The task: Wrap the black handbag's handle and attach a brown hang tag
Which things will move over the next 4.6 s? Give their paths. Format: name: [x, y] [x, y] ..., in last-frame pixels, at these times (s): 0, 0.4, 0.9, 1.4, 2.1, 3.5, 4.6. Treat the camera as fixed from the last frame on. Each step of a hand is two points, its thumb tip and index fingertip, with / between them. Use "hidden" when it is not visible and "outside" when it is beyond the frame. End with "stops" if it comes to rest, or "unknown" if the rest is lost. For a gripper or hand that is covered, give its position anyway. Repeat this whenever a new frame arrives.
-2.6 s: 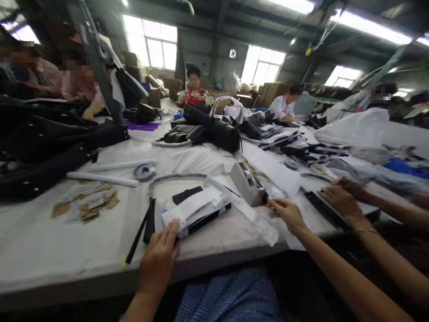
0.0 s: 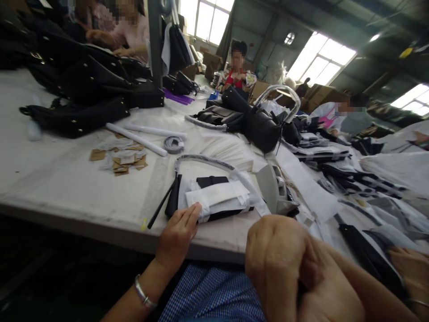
black handbag with wrapped handle: [209, 197] [211, 199] [211, 198] [213, 200] [214, 198] [213, 197] [217, 191]
piece of clear tape: hidden [201, 207] [199, 202] [201, 202] [194, 193] hidden hidden

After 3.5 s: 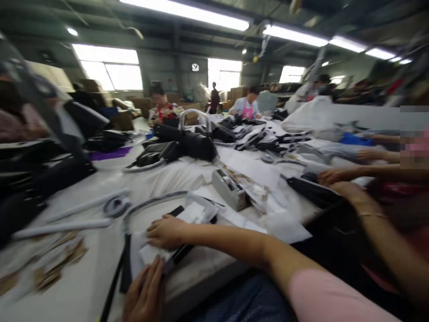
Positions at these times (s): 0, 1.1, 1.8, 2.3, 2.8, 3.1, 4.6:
black handbag with wrapped handle: [171, 237] [156, 235] [132, 270] [121, 258] [141, 245] [149, 249] hidden
coiled strap in plastic: [117, 206] [117, 206] [117, 206] [116, 205] [125, 201] [123, 223] hidden
right hand: [147, 244]/[150, 248] [188, 200]/[193, 183] [166, 221]/[152, 199] [158, 232]/[143, 212] [140, 198]/[136, 209] [149, 184]/[149, 197] [261, 193]/[265, 197]

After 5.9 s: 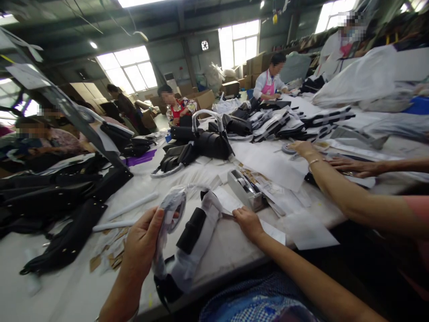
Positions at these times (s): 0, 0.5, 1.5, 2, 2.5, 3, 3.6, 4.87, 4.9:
black handbag with wrapped handle: [188, 243] [186, 243] [177, 251] [178, 254] [181, 256] [179, 250] [180, 250] [189, 233] [189, 233]
coiled strap in plastic: [174, 209] [169, 210] [178, 208] [180, 206] [183, 205] [179, 208] [180, 207] [178, 204] [178, 204]
small white paper strip: [228, 213] [227, 215] [154, 212] [152, 208] [155, 207] [188, 231] [174, 221] [170, 218] [171, 217]
left hand: [162, 211]/[170, 212] [161, 209]/[170, 212] [170, 213]/[177, 203] [170, 216]/[176, 203] [168, 219]/[163, 199] [170, 218]/[150, 198] [172, 217]/[166, 205] [173, 232]/[165, 210] [174, 233]/[166, 210]

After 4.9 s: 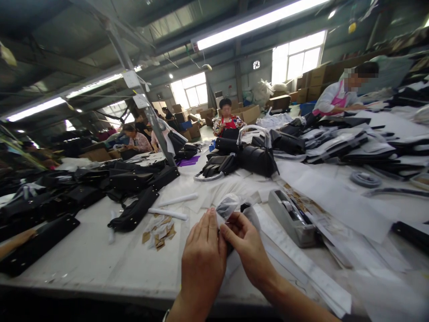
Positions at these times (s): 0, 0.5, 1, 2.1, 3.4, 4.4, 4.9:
black handbag with wrapped handle: [235, 240] [227, 248] [231, 242] [227, 245] [228, 248] [236, 242] [234, 244]
coiled strap in plastic: [227, 209] [223, 214] [222, 214] [219, 210] [224, 214] [234, 223] [237, 219]
small white paper strip: [219, 219] [219, 224] [219, 222] [218, 219] [227, 224] [240, 235] [233, 229]
piece of clear tape: hidden hidden hidden [307, 236] [230, 225] hidden hidden
left hand: [220, 234]/[215, 211] [223, 226]/[209, 207] [224, 223]/[206, 203] [220, 221]/[205, 204] [228, 232]/[218, 211] [235, 243]/[232, 225] [229, 241]/[224, 220]
right hand: [223, 225]/[224, 220] [233, 228]/[229, 219] unknown

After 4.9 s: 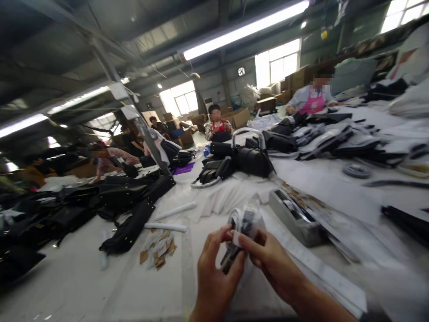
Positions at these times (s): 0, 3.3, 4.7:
black handbag with wrapped handle: [240, 255] [233, 264] [233, 264]
small white paper strip: [237, 238] [239, 228] [239, 228]
brown hang tag with string: hidden [165, 218] [237, 195]
left hand: [235, 253]/[227, 230] [161, 208]/[162, 206] [200, 190]/[202, 195]
right hand: [237, 238]/[232, 236] [252, 266]/[246, 258] [248, 198]/[244, 191]

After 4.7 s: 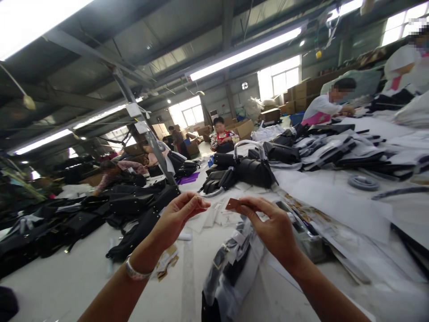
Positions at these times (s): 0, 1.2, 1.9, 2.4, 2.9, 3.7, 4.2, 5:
brown hang tag with string: [233, 205] [213, 249] [256, 234] [273, 227] [268, 222] [266, 229] [266, 234] [244, 248]
left hand: [199, 199]/[201, 204] [226, 208]/[226, 207] [236, 192]/[241, 195] [252, 218]/[251, 214] [253, 218]/[252, 219] [256, 204]/[258, 205] [254, 206]/[256, 204] [265, 223]/[264, 221]
right hand: [243, 207]/[239, 201] [235, 231]/[229, 219] [242, 247]/[244, 222] [258, 232]/[262, 213] [270, 229]/[263, 214] [262, 229]/[254, 220] [258, 246]/[257, 209] [255, 239]/[247, 226]

